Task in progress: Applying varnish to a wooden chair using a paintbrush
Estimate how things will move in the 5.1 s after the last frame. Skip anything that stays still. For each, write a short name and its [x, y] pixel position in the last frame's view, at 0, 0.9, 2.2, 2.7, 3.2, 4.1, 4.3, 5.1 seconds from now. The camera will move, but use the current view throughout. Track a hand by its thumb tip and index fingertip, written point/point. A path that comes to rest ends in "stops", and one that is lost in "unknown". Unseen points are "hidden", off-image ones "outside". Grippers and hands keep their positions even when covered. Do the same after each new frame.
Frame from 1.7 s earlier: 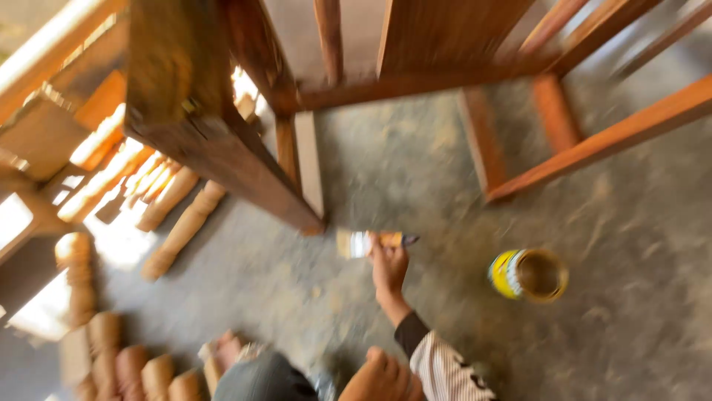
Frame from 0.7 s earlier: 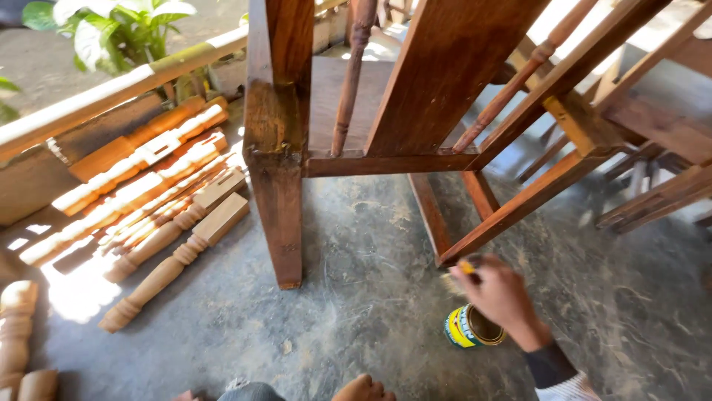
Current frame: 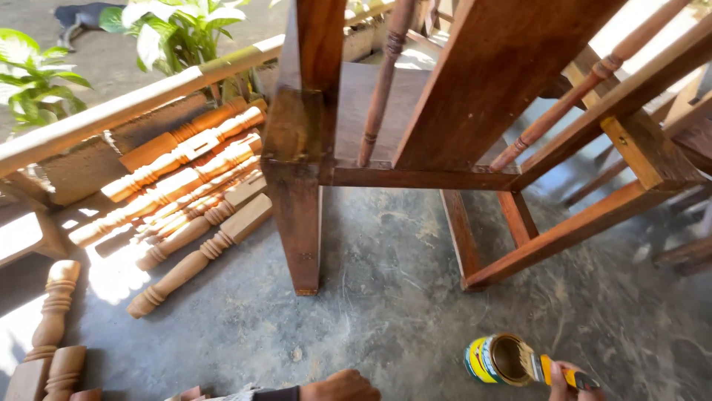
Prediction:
yellow-handled paintbrush: [551, 371] [532, 356] [580, 327] [608, 75] outside [653, 111] [533, 81] [536, 88]
left hand: outside outside/[361, 400] [186, 130]/[182, 123] outside outside outside outside outside
right hand: [556, 368]/[555, 368] [522, 351]/[526, 356] [600, 347]/[591, 336] [578, 95]/[599, 89] [694, 110]/outside [613, 141]/[608, 149] [515, 100]/[532, 84] [536, 121]/[536, 127]

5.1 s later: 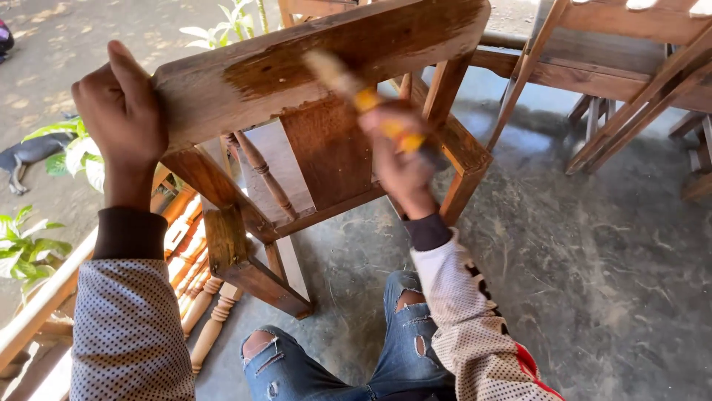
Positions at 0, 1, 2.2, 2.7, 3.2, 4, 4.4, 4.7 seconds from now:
yellow-handled paintbrush: [373, 106] [475, 106] [366, 165] [453, 122] [505, 106] [491, 106] [474, 103] [462, 113]
left hand: [116, 48]/[146, 113] [129, 68]/[148, 122] [128, 63]/[139, 122] [129, 74]/[132, 88] [122, 76]/[123, 87] [108, 61]/[127, 125] stops
right hand: [385, 131]/[388, 135] [457, 119]/[454, 112] [359, 177]/[363, 180] [445, 128]/[458, 125] [495, 110]/[505, 109] [472, 107]/[485, 101] [461, 109]/[471, 103] [450, 123]/[461, 117]

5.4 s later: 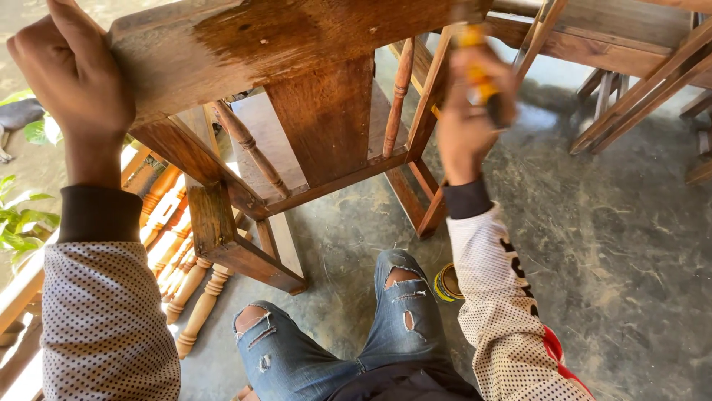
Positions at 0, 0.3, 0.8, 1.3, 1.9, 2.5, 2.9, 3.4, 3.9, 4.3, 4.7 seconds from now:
yellow-handled paintbrush: [474, 58] [439, 34] [376, 64] [484, 26] [378, 32] [346, 10] [324, 18] [224, 129] [272, 131] [441, 53] [323, 108]
left hand: outside/[92, 76] outside/[84, 78] outside/[88, 74] outside/[92, 76] outside/[131, 53] [77, 21]/[131, 68] [31, 25]/[97, 67] [61, 33]/[115, 74] [61, 28]/[123, 72] [32, 32]/[101, 76] [39, 35]/[102, 76]
right hand: [459, 65]/[468, 59] [442, 60]/[465, 52] [379, 79]/[391, 68] [473, 52]/[477, 29] [373, 69]/[365, 51] [330, 33]/[333, 35] [325, 50]/[340, 40] [237, 147]/[237, 136] [282, 144]/[279, 143] [424, 83]/[418, 74] [332, 129]/[338, 127]

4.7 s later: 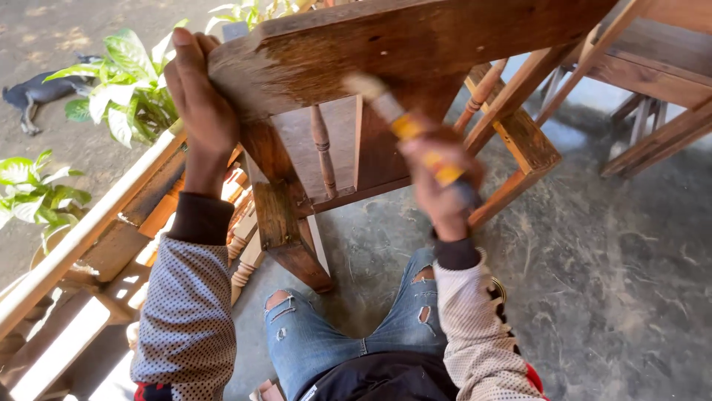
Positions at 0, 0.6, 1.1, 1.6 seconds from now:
yellow-handled paintbrush: [412, 134] [430, 126] [603, 90] [389, 114]
right hand: [414, 153]/[425, 153] [423, 148]/[429, 137] [578, 98]/[597, 95] [399, 144]/[403, 139]

